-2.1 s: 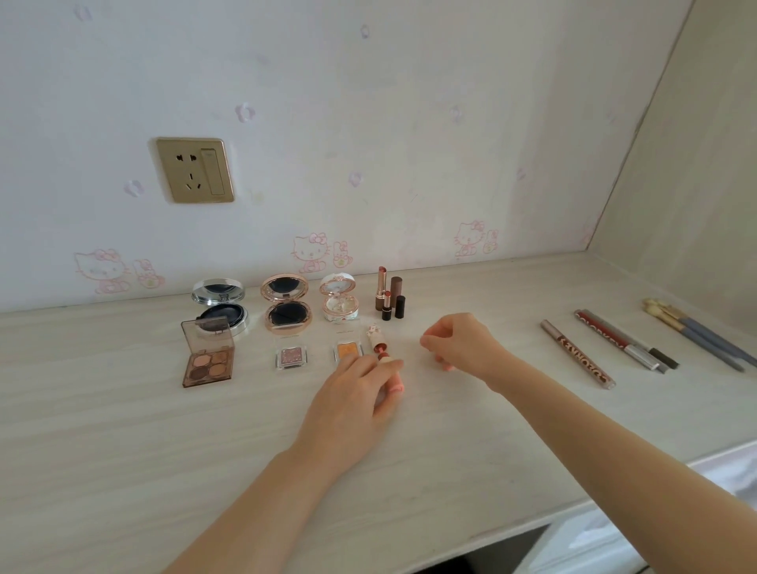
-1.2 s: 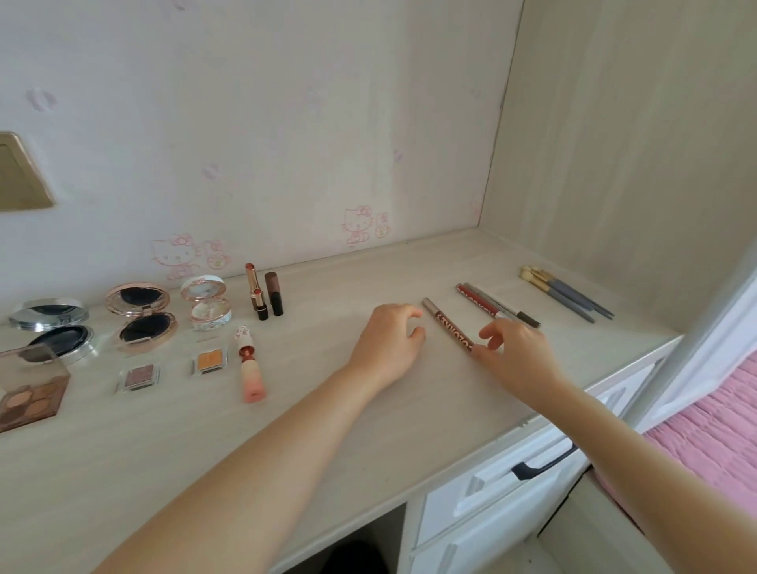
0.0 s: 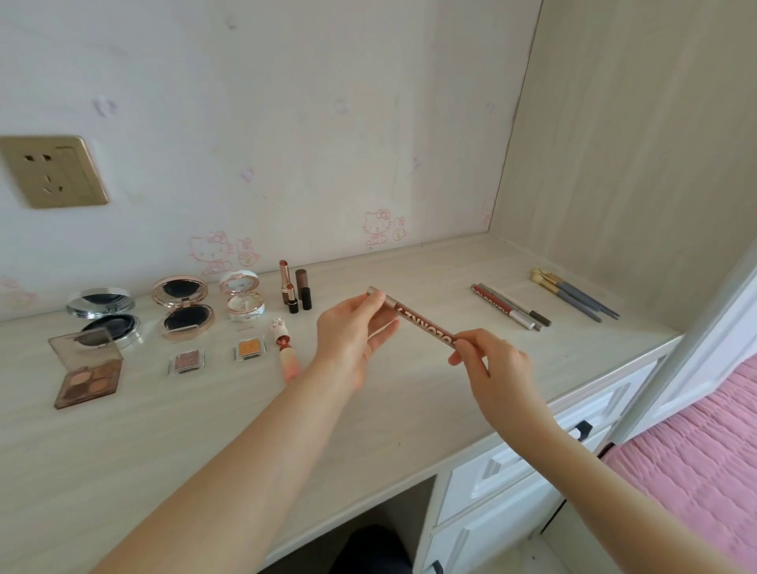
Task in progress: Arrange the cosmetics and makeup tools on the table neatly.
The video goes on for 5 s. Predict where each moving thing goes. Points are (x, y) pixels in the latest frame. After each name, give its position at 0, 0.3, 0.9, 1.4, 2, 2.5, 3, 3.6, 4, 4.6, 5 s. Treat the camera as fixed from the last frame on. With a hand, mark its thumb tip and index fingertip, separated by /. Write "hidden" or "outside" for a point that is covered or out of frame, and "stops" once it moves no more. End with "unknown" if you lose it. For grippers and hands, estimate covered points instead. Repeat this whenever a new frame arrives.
brown Colorkey lip gloss with rose-gold cap: (416, 320) (370, 310) (252, 354) (195, 411) (193, 425) (191, 426) (189, 424) (187, 427) (187, 429) (185, 425) (187, 418)
left hand: (383, 297)/(387, 300) (373, 309)/(381, 313) (260, 371)/(268, 365) (206, 428)/(193, 413) (200, 436)/(196, 418) (200, 435)/(202, 411) (199, 433)/(200, 409) (200, 434)/(199, 412) (202, 437)/(201, 414) (199, 436)/(199, 411) (196, 430)/(197, 405)
right hand: (462, 339)/(449, 345) (415, 339)/(394, 351) (279, 341)/(277, 338) (247, 374)/(246, 392) (264, 379)/(251, 402) (259, 394)/(249, 408) (265, 408)/(248, 403) (261, 401)/(240, 408) (267, 394)/(246, 406) (261, 405)/(259, 394) (269, 391)/(259, 385)

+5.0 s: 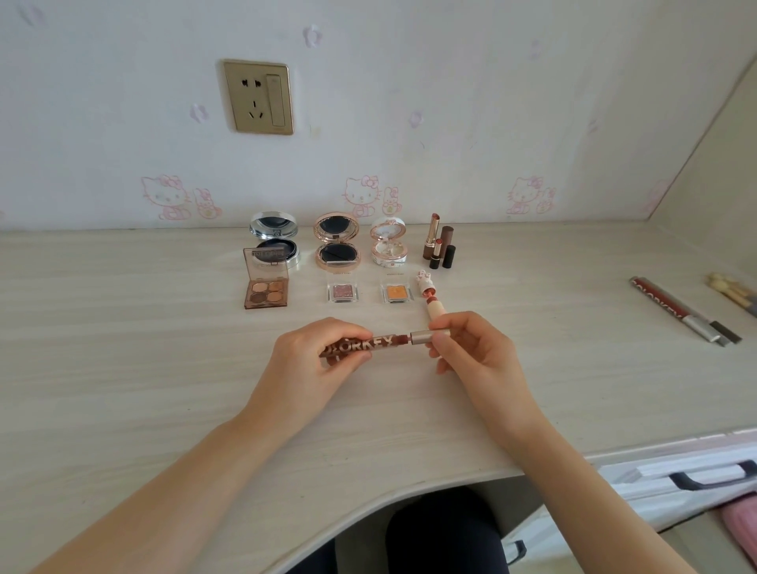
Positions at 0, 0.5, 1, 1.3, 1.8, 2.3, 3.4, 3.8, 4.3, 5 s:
brown Colorkey lip gloss with rose-gold cap: (383, 342) (442, 339) (497, 320) (488, 317) (468, 320) (458, 311) (454, 304) stops
left hand: (369, 355)/(374, 333) (412, 374)/(438, 348) (502, 364)/(505, 339) (506, 373)/(498, 326) (492, 365)/(478, 332) (479, 360)/(476, 343) (498, 334)/(501, 323) (570, 315)/(579, 310) (639, 303)/(633, 284) (639, 299)/(658, 291)
right hand: (436, 336)/(430, 329) (493, 303)/(481, 287) (506, 259)/(495, 255) (486, 257)/(476, 254) (445, 263)/(438, 261) (441, 271)/(436, 270) (550, 309)/(535, 301) (653, 331)/(639, 320) (710, 337)/(710, 322) (697, 337)/(701, 336)

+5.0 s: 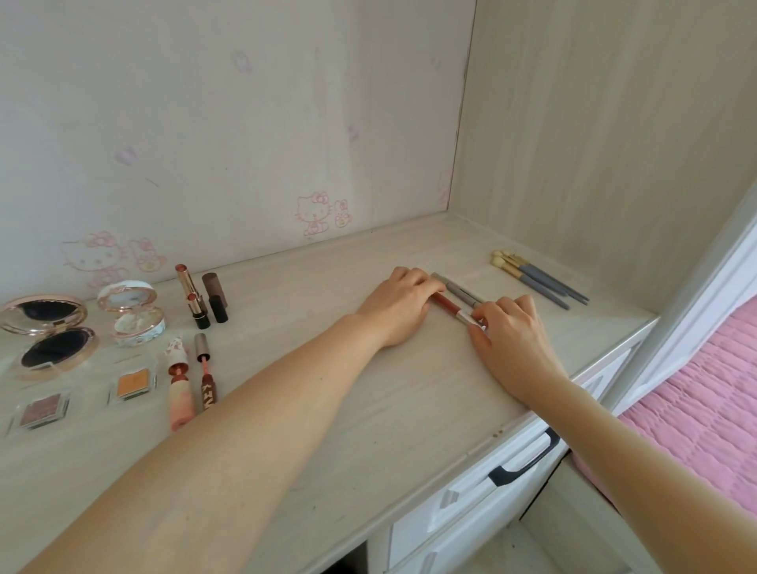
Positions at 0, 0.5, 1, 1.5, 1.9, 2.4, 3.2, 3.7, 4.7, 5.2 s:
red Colorkey lip gloss with silver cap: (452, 308) (424, 309) (292, 364) (56, 473) outside outside outside stops
left hand: (425, 301)/(442, 286) (397, 305)/(399, 307) (277, 380)/(285, 362) (48, 494)/(71, 461) outside outside outside outside outside outside
right hand: (477, 325)/(481, 322) (468, 304)/(460, 320) (368, 303)/(354, 344) (171, 404)/(164, 440) (38, 460)/(23, 513) (44, 498)/(21, 504) (56, 485)/(33, 500) (64, 509)/(32, 503) (62, 477)/(40, 487) (73, 501)/(38, 490)

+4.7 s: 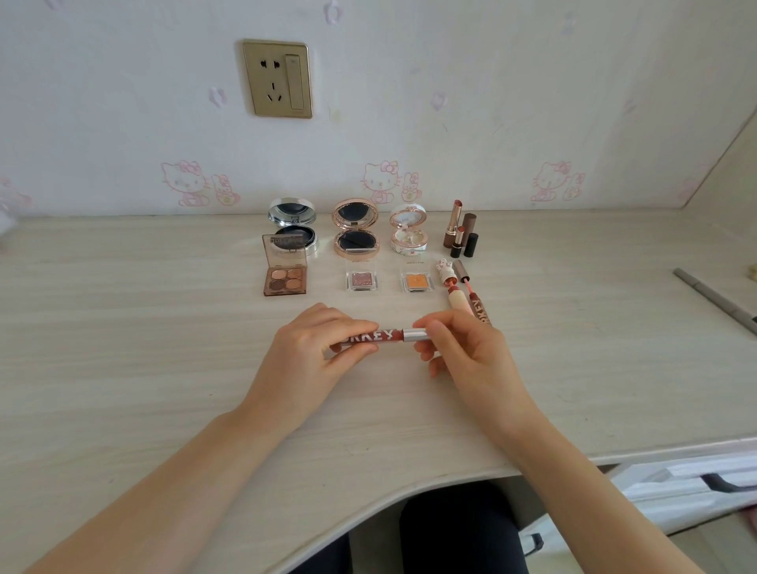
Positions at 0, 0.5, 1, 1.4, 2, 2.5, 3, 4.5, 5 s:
red Colorkey lip gloss with silver cap: (386, 336) (385, 336) (394, 329) (444, 323) (551, 318) (518, 312) (496, 311) (490, 301) (490, 302)
left hand: (375, 346)/(378, 322) (374, 345)/(375, 322) (376, 342)/(378, 316) (415, 347)/(434, 308) (568, 377)/(564, 341) (540, 374)/(528, 332) (531, 365)/(510, 335) (529, 359)/(512, 330) (573, 361)/(572, 350)
right hand: (427, 324)/(414, 325) (426, 342)/(419, 326) (437, 331)/(428, 318) (503, 299)/(495, 276) (576, 267)/(556, 244) (522, 256)/(504, 240) (485, 261)/(475, 254) (513, 271)/(500, 262) (635, 349)/(614, 329)

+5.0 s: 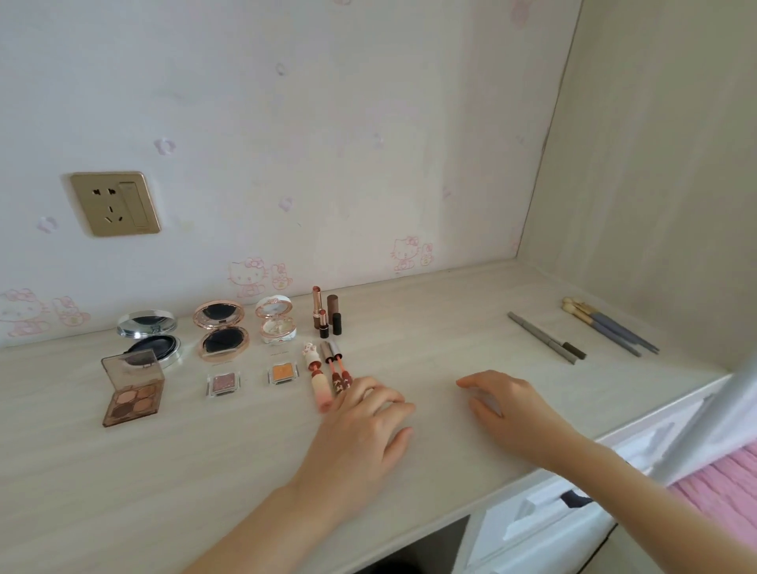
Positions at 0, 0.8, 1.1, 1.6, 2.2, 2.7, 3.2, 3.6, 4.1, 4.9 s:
gray eyebrow pencil: (541, 337) (541, 337) (547, 337) (530, 350) (480, 364) (385, 366) (317, 370) (286, 400) (236, 451) (211, 462)
left hand: (410, 427)/(415, 414) (508, 330)/(507, 315) (520, 325)/(520, 307) (500, 336)/(497, 336) (447, 344)/(448, 347) (362, 322)/(365, 327) (315, 349)/(324, 352) (290, 404)/(293, 402) (265, 444)/(260, 452) (269, 458)/(249, 450)
right hand: (474, 397)/(457, 381) (573, 354)/(567, 344) (566, 351)/(566, 346) (565, 353)/(561, 352) (521, 387)/(517, 386) (423, 415)/(410, 410) (350, 432)/(332, 424) (331, 390)/(314, 383) (291, 439)/(288, 435) (294, 436)/(287, 426)

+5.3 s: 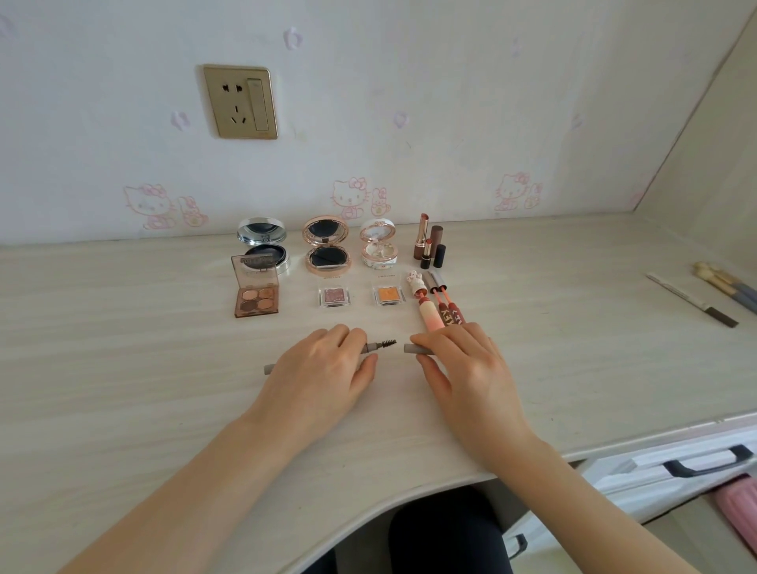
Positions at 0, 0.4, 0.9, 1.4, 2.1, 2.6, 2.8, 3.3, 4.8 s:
gray eyebrow pencil: (331, 356) (354, 324) (426, 341) (480, 346) (474, 333) (470, 332) (465, 331) (460, 328) (438, 317)
gray eyebrow pencil cap: (418, 349) (442, 336) (482, 321) (511, 316) (510, 326) (488, 321) (476, 317) (464, 314) (445, 315)
left hand: (371, 350)/(354, 361) (355, 327)/(368, 316) (455, 316)/(448, 295) (510, 305)/(509, 289) (518, 339)/(502, 316) (518, 350)/(496, 325) (513, 346)/(486, 328) (508, 339)/(489, 315) (681, 293)/(676, 272)
right hand: (425, 351)/(419, 343) (441, 342)/(438, 331) (488, 327)/(483, 306) (518, 314)/(515, 300) (525, 330)/(522, 312) (508, 321)/(497, 310) (498, 317)/(485, 305) (485, 318)/(477, 308) (724, 324)/(729, 310)

